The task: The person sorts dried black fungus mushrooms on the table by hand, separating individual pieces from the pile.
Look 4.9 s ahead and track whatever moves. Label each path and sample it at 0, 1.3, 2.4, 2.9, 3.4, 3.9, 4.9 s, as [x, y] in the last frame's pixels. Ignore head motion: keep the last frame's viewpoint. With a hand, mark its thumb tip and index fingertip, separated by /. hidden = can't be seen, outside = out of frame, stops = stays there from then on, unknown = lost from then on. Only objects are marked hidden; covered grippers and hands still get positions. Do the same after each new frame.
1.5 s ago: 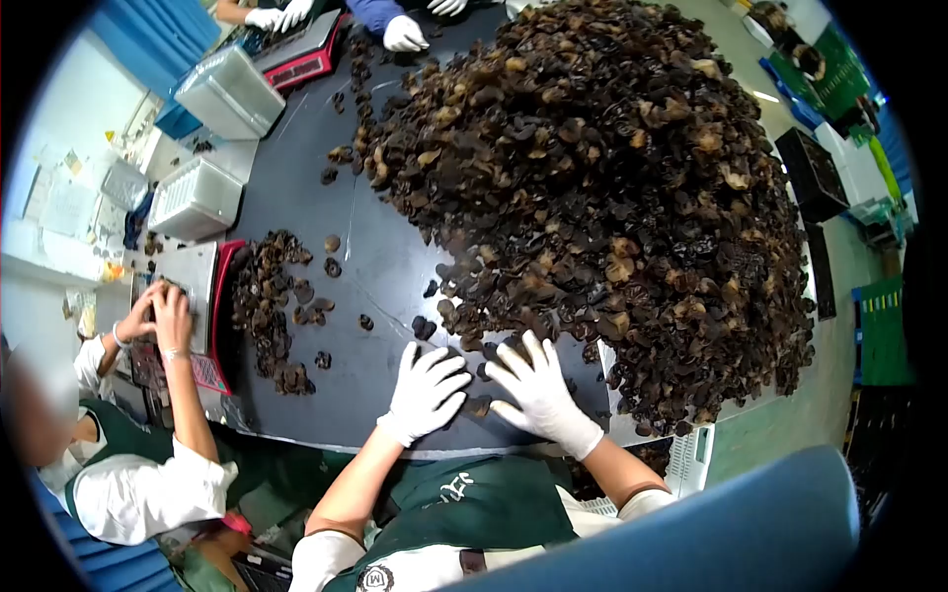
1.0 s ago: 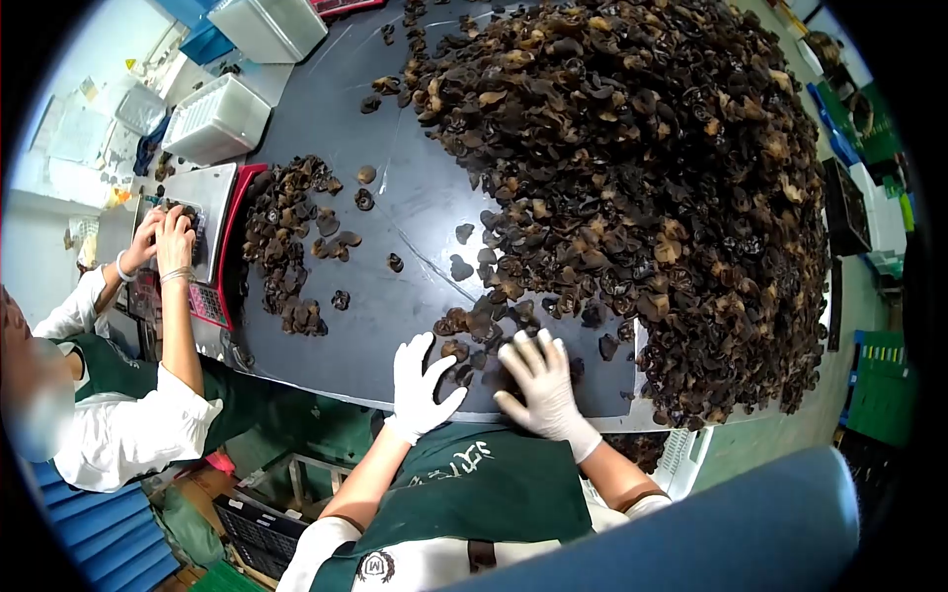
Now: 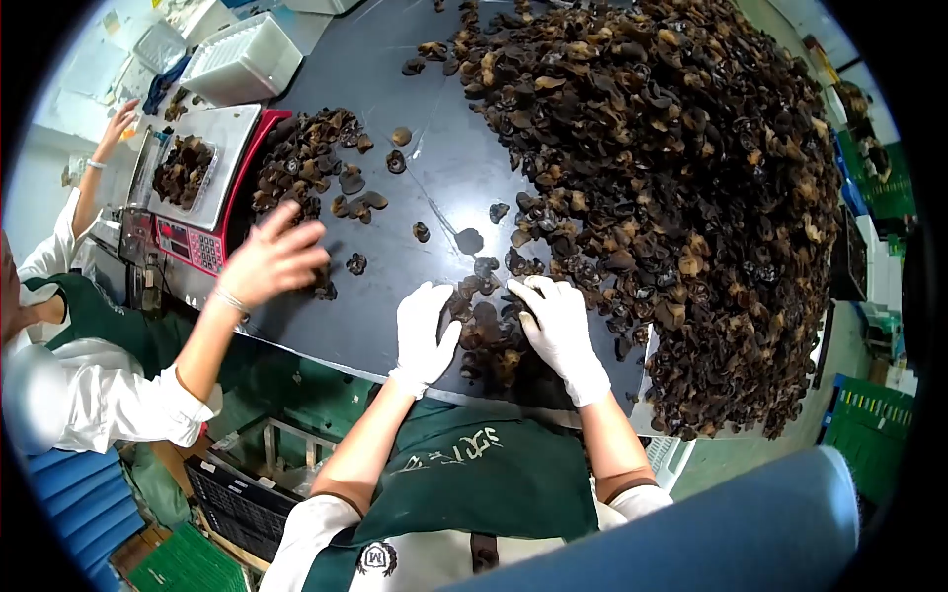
handful of dried black fungus: [489, 333] [498, 344] [442, 270] [431, 247] [441, 275] [433, 274] [353, 231]
small clump of dark fungus pieces: hidden [534, 305] [534, 305] [534, 305] [534, 305] [517, 309] [459, 332]
left hand: [454, 325]/[448, 289] [432, 275]/[441, 257] [414, 272]/[412, 241] [534, 238]/[546, 211] [435, 304]/[433, 289] [521, 374]/[527, 356] [386, 304]/[386, 281]
right hand: [528, 315]/[517, 286] [616, 395]/[620, 380] [573, 294]/[587, 261] [562, 258]/[575, 249] [635, 401]/[623, 383] [562, 278]/[559, 264] [477, 225]/[487, 190]

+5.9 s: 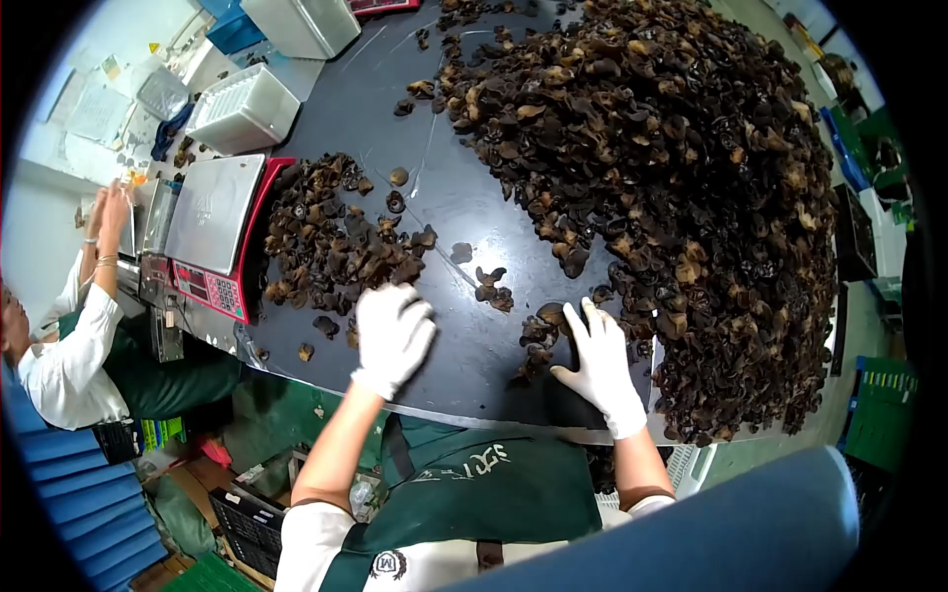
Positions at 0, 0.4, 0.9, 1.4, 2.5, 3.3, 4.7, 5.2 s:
handful of dried black fungus: [388, 260] [379, 274] [384, 271] [370, 268] hidden hidden hidden hidden
small clump of dark fungus pieces: [541, 340] [525, 340] [481, 293] hidden hidden hidden hidden hidden
bunch of brown fungus pieces: hidden hidden hidden hidden hidden [597, 304] [525, 323] [471, 368]
left hand: [428, 324]/[427, 307] [522, 373]/[523, 349] [415, 330]/[411, 301] [460, 272]/[466, 246] [564, 441]/[576, 393] [513, 285]/[522, 264] [456, 342]/[459, 311] [444, 292]/[447, 266]
right hand: [559, 370]/[570, 304] [540, 344]/[532, 324] [477, 316]/[467, 279] [553, 334]/[551, 316] [591, 439]/[595, 440] [595, 339]/[597, 315] [560, 309]/[576, 274] [479, 388]/[481, 338]

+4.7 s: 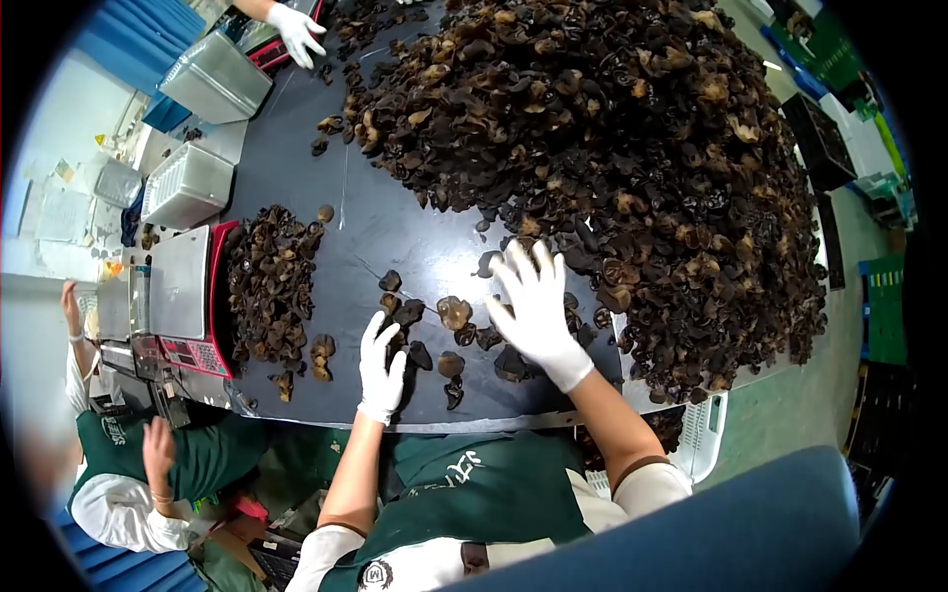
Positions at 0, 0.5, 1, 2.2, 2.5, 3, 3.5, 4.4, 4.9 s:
bunch of brown fungus pieces: [456, 323] [412, 377] [417, 378] [350, 335] [337, 351] stops
left hand: [404, 354]/[399, 325] [382, 311]/[378, 285] [356, 337]/[362, 320] [362, 345]/[342, 316] [443, 415]/[443, 400] [516, 391]/[530, 368] [444, 319]/[440, 289] [470, 316]/[467, 279] [519, 262]/[528, 236]
right hand: [489, 300]/[496, 262] [425, 394]/[414, 346] [480, 348]/[459, 329] [451, 382]/[431, 348] [474, 338]/[467, 327] [442, 350]/[434, 337] [437, 336]/[433, 330] [547, 336]/[549, 315] [555, 281]/[562, 252]

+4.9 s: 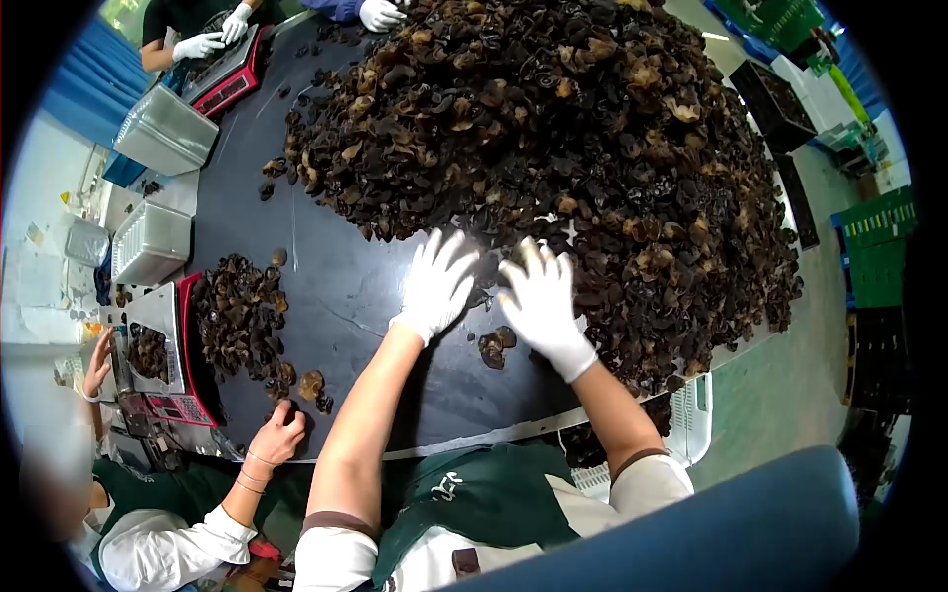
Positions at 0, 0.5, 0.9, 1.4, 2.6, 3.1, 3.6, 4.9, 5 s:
handful of dried black fungus: [496, 346] [496, 346] [467, 340] [403, 343] [384, 347] [350, 380] [345, 382] [298, 388] [298, 388]
left hand: [467, 281]/[472, 254] [448, 272]/[453, 240] [458, 276]/[466, 248] [395, 363]/[405, 342] [383, 327]/[370, 300] [300, 361]/[298, 357] [387, 401]/[375, 391] [477, 434]/[486, 417] [463, 428]/[468, 418]
right hand: [505, 296]/[507, 265] [520, 241]/[532, 214] [480, 352]/[482, 324] [431, 429]/[415, 397] [459, 319]/[448, 298] [369, 424]/[347, 384] [382, 363]/[369, 351] [496, 347]/[487, 332] [501, 344]/[500, 329]

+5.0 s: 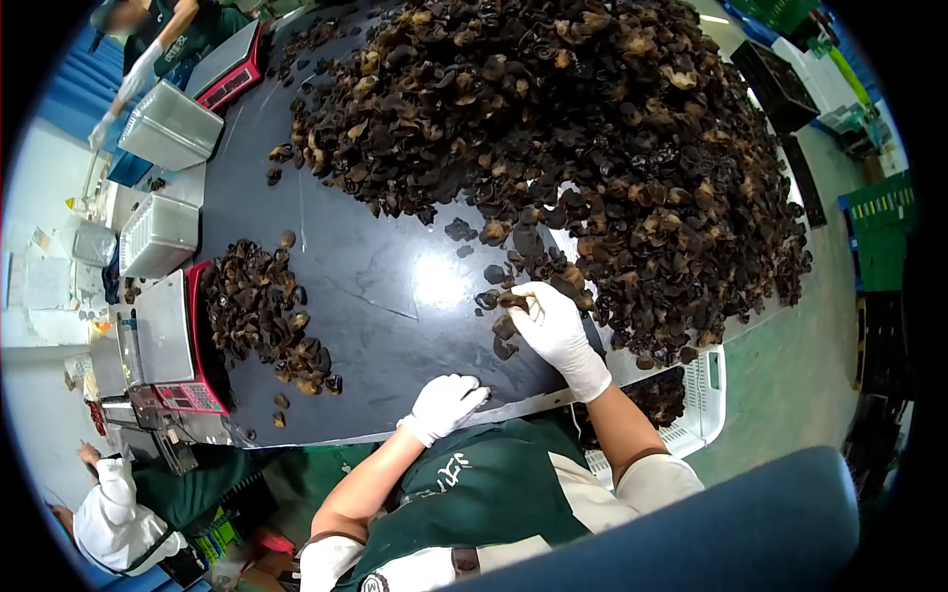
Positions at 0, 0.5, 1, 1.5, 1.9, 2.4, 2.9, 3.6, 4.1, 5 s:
bunch of dark fungus pieces: hidden [537, 252] [537, 252] [537, 252] [530, 248] [548, 262] [382, 331] [303, 310] stops
small dark fungus scraps: hidden hidden hidden hidden hidden hidden hidden [489, 294] [509, 305] [495, 324]
left hand: [476, 403]/[480, 392] [293, 335]/[275, 318] [516, 340]/[524, 314] [502, 341]/[506, 332] [485, 322]/[489, 315] [528, 360]/[532, 347] [320, 338]/[328, 326] [387, 295]/[377, 271] [478, 301]/[484, 286] [497, 364]/[482, 322]
right hand: [512, 311]/[510, 296] [440, 368]/[429, 334] [543, 334]/[548, 295] [555, 309]/[551, 285] [526, 247]/[529, 221] [554, 243]/[543, 241] [371, 305]/[363, 305] [510, 285]/[512, 252] [552, 287]/[548, 267] [499, 257]/[504, 234]

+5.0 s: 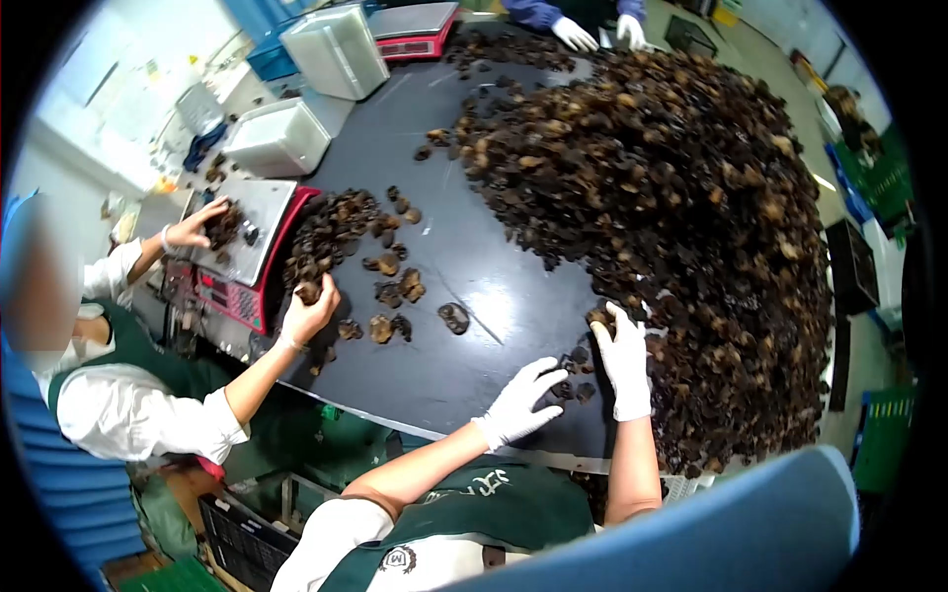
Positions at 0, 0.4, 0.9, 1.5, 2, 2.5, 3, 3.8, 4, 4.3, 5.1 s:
large heap of dried black fungus: [667, 222] [667, 222] [667, 222] [667, 222] [667, 222] [667, 222] [667, 222] [638, 171] [632, 163] [642, 181] [671, 210]
bunch of dark fungus pieces: [397, 284] [397, 284] [397, 284] [378, 282] [385, 259] [385, 259] [385, 259] hidden hidden hidden hidden
small dark fungus scraps: [572, 379] [544, 394] [515, 364] [545, 383] [572, 399] [618, 487] hidden hidden hidden hidden hidden
left hand: [556, 413]/[562, 373] [525, 417]/[532, 389] [511, 375]/[510, 342] [450, 291]/[434, 259] [540, 395]/[538, 325] [582, 509]/[611, 482] [588, 475]/[615, 446] [453, 166]/[426, 145] [446, 127]/[424, 122] [503, 136]/[501, 123] [564, 251]/[555, 212]
right hand: [598, 326]/[608, 310] [514, 306]/[522, 301] [443, 316]/[442, 302] [551, 380]/[559, 379] [587, 336]/[596, 327] [618, 486]/[625, 486] [619, 472]/[623, 456] [562, 103]/[573, 87] [559, 99]/[577, 87] [553, 112]/[567, 108] [602, 228]/[596, 202]

